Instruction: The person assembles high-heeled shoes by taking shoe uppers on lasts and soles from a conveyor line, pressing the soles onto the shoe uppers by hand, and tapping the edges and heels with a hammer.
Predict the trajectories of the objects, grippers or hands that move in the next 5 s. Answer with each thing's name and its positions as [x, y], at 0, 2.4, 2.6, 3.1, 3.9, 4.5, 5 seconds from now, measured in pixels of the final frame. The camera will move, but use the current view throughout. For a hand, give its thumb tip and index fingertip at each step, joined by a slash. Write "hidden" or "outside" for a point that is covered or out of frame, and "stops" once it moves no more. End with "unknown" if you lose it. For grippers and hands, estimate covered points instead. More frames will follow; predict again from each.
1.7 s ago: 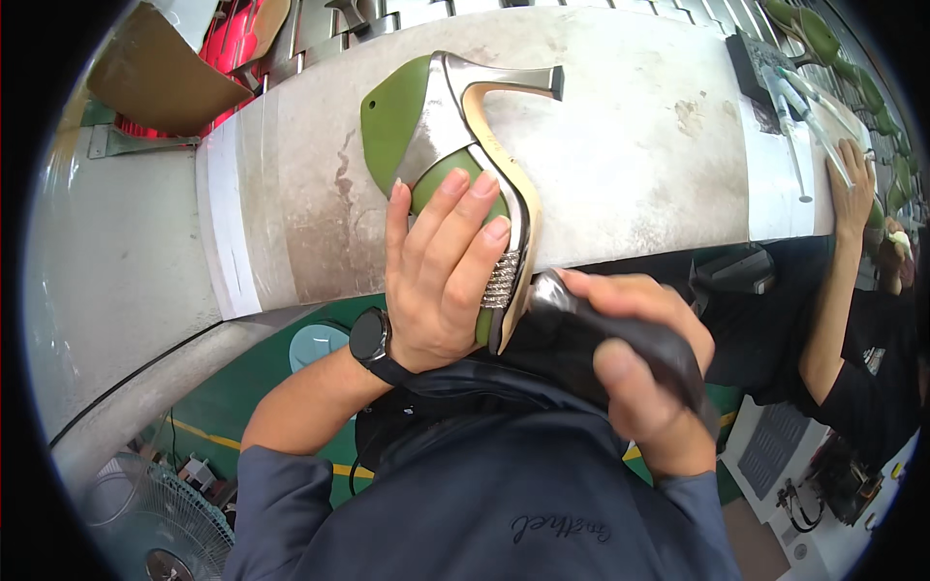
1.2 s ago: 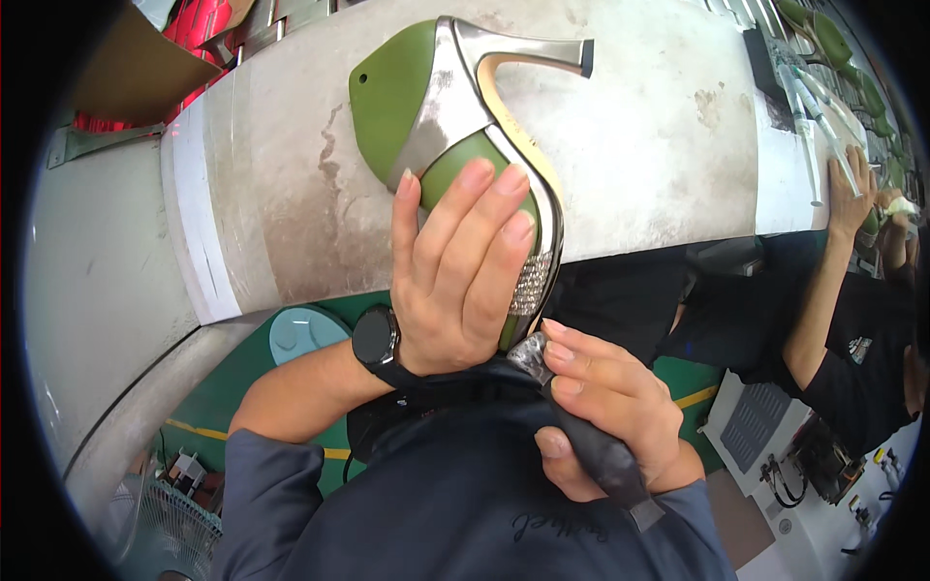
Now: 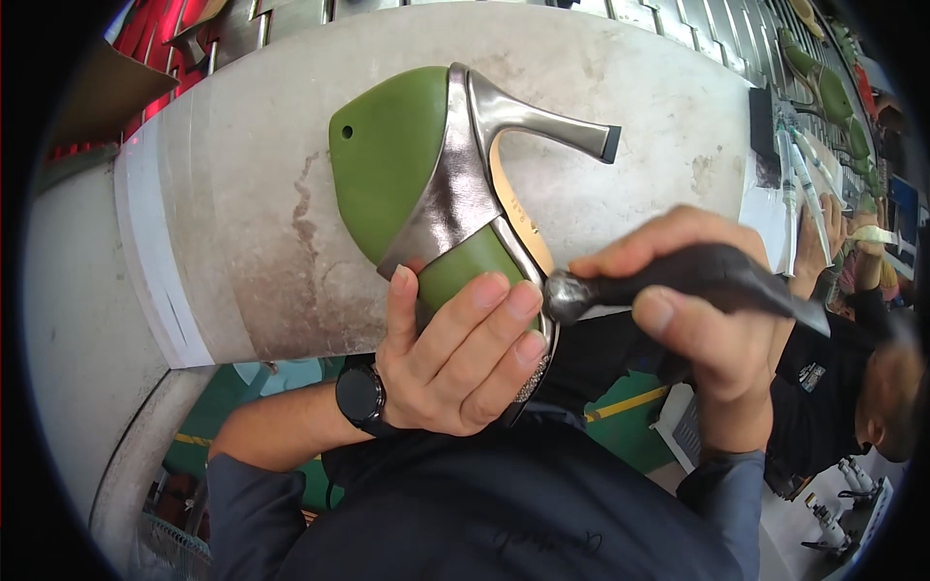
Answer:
green-lasted silver high-heeled shoe: [458, 232] [452, 267] [458, 264] [366, 549] [519, 522] outside outside
black cobbler's hammer: [690, 279] [659, 357] [696, 429] [638, 198] stops
left hand: [519, 350]/[534, 329] [479, 256]/[523, 232] [481, 251]/[525, 233] [494, 513]/[501, 291] [530, 535]/[538, 515] [461, 325]/[466, 288] outside
right hand: [656, 309]/[618, 259] [654, 352]/[621, 317] [756, 479]/[733, 415] [552, 344]/[587, 325] [483, 447]/[561, 460] outside [596, 27]/outside

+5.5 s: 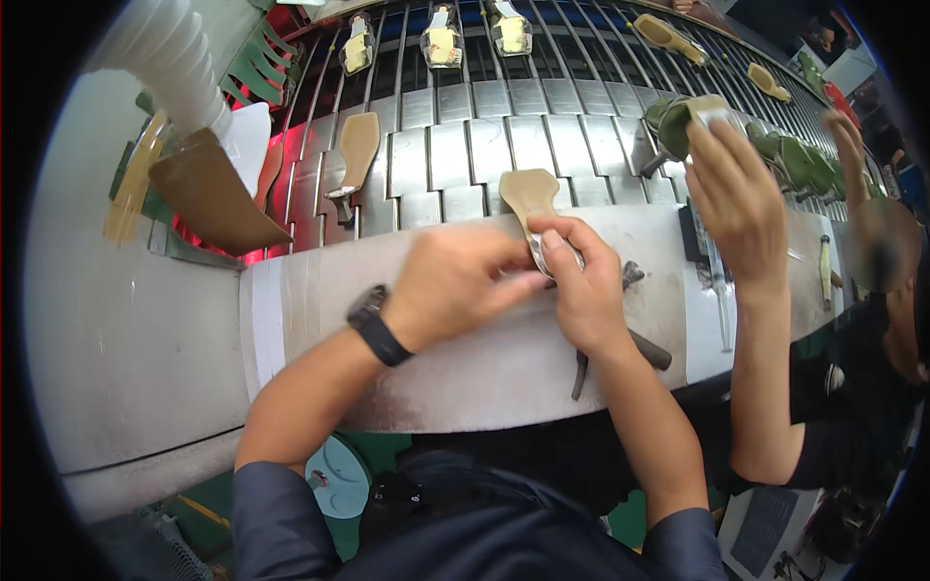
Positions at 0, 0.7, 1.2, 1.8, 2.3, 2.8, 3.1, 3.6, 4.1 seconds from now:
shoe upper on green last: [442, 39] [442, 35] [381, 293] [311, 356] [355, 395] [380, 420] [392, 378] [402, 349] [395, 329]
tan sole with silver heel: [535, 215] [538, 187] [520, 284] [491, 295] [501, 293] stops
left hand: [524, 269]/[513, 249] [464, 59]/[412, 39] [379, 337]/[315, 273] [269, 313]/[252, 263] [289, 310]/[323, 262] [355, 363]/[380, 289] [361, 286]/[393, 228] [336, 277]/[408, 263] [320, 215]/[366, 186]
right hand: [546, 229]/[533, 212] [521, 281]/[528, 227] [514, 322]/[540, 263] [496, 272]/[501, 281] [518, 295]/[530, 302] [463, 351]/[401, 344] [442, 314]/[427, 310] [473, 261]/[426, 279] [434, 287]/[425, 265]

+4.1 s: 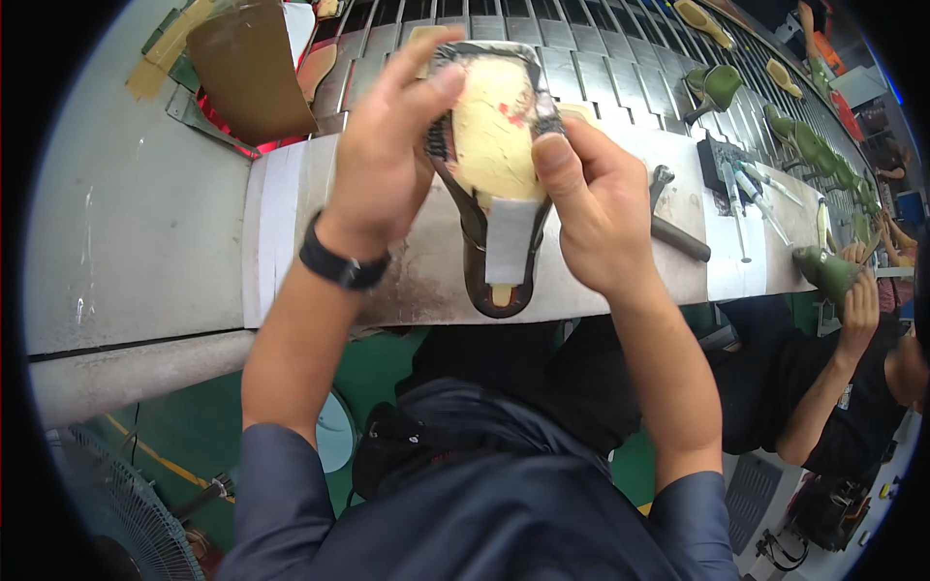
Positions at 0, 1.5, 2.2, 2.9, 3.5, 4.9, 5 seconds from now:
shoe upper on green last: [497, 167] [524, 226] [512, 241] [508, 243] [498, 279] [419, 302] [412, 303]
tan sole with silver heel: [577, 116] [599, 362] [535, 336] [528, 328] [588, 291] [459, 379] [445, 384]
left hand: [431, 46]/[473, 41] [534, 164]/[537, 75] [555, 387]/[570, 204] [546, 343]/[567, 216] [526, 126]/[615, 144] [437, 316]/[432, 279] [451, 340]/[405, 302]
right hand: [550, 128]/[520, 123] [607, 365]/[571, 353] [557, 357]/[510, 349] [546, 354]/[507, 352] [610, 287]/[551, 287] [470, 393]/[489, 395] [445, 409]/[467, 403]

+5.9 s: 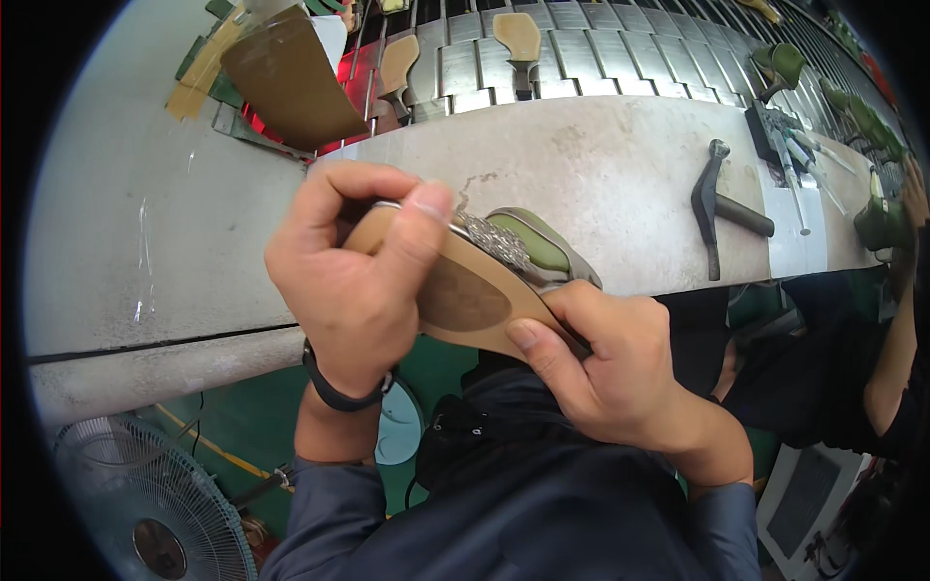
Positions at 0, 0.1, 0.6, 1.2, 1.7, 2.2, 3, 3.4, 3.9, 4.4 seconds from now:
shoe upper on green last: [511, 247] [506, 246] [501, 234] [641, 155] [615, 263] [579, 230] [576, 221] [578, 233] [595, 240] [606, 243]
tan sole with silver heel: [472, 302] [461, 305] [463, 283] [633, 249] [597, 281] [605, 298] [590, 283] [619, 238] [630, 236] [641, 241]
left hand: [438, 185]/[410, 182] [419, 175]/[399, 179] [391, 167]/[382, 168] [456, 16]/[604, 50] [504, 123]/[579, 164] [490, 162]/[616, 189] [519, 172]/[616, 197] [608, 88]/[626, 118] [609, 76]/[645, 125] [618, 75]/[638, 123]
right hand: [512, 335]/[528, 325] [509, 344]/[523, 328] [507, 295]/[543, 305] [634, 234]/[639, 132] [650, 330]/[669, 288] [636, 294]/[640, 259] [637, 277]/[609, 232] [617, 159]/[622, 133] [604, 183]/[636, 209] [609, 192]/[647, 201]

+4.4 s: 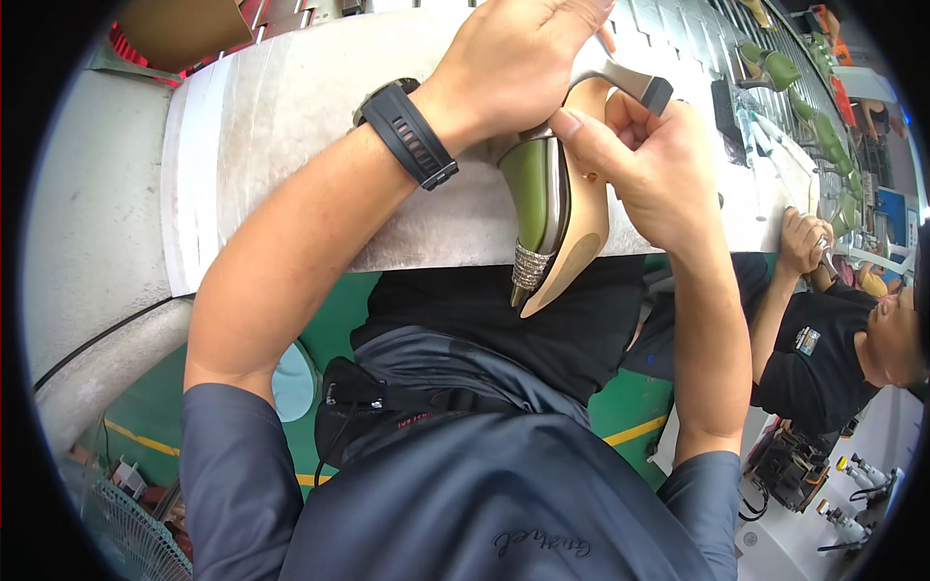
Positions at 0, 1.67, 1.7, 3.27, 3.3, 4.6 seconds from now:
black cobbler's hammer: [677, 166] [677, 166] [677, 166] [646, 181] [645, 191] [724, 175]
shoe upper on green last: [535, 186] [529, 155] [530, 155] [573, 168] [575, 167] [556, 158]
tan sole with silver heel: [584, 189] [511, 224] [512, 224] [586, 201] stops
left hand: outside/[602, 50] [499, 257]/[505, 171] [500, 260]/[506, 173] [554, 221]/[636, 115] [553, 222]/[637, 116] [540, 244]/[614, 114]
right hand: [553, 122]/[595, 142] [554, 212]/[563, 120] [557, 216]/[560, 121] [668, 193]/[668, 144] [667, 198]/[668, 146] [691, 153]/[684, 130]

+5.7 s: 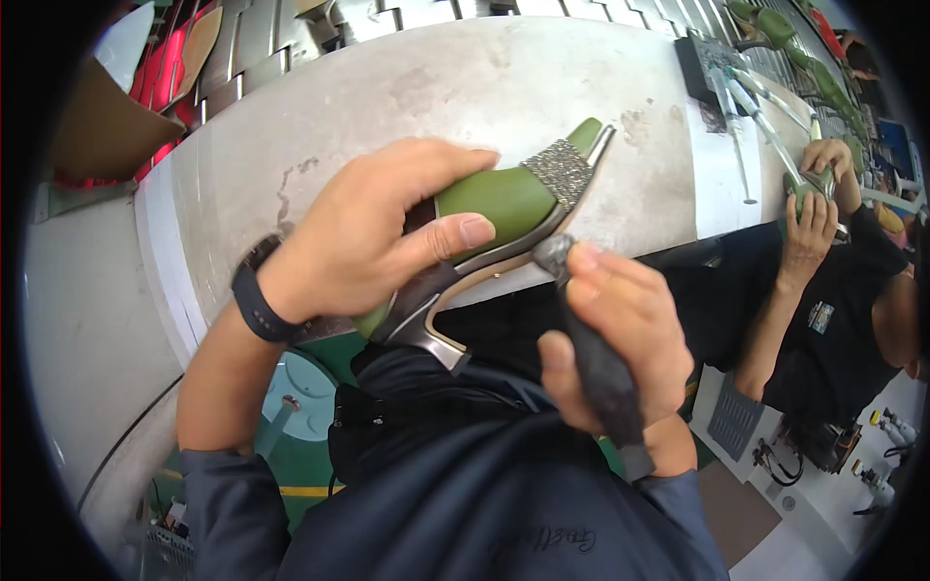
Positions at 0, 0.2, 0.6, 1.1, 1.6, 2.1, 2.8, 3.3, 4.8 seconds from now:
black cobbler's hammer: [596, 356] [565, 368] [524, 382] [749, 273] [697, 235] [708, 190] [798, 392] [789, 558] [589, 315]
shoe upper on green last: [487, 211] [487, 214] [492, 217] [510, 211] [515, 224] [516, 228] [481, 269] [460, 321] [374, 228]
tan sole with silver heel: [501, 264] [490, 272] [507, 267] [546, 231] [543, 247] [540, 255] [598, 286] [581, 383] [435, 222]
left hand: [476, 234]/[499, 135] [474, 222]/[487, 157] [478, 230]/[488, 161] [546, 256]/[535, 133] [525, 258]/[530, 154] [523, 268]/[531, 156] [533, 288]/[648, 42] [550, 341]/[683, 250] [471, 327]/[414, 275]
right hand: [537, 320]/[565, 278] [522, 323]/[537, 284] [480, 365]/[482, 316] [751, 284]/[728, 210] [651, 231]/[650, 190] [640, 185]/[633, 152] [755, 417]/[805, 272] outside/[801, 445] [545, 354]/[518, 276]

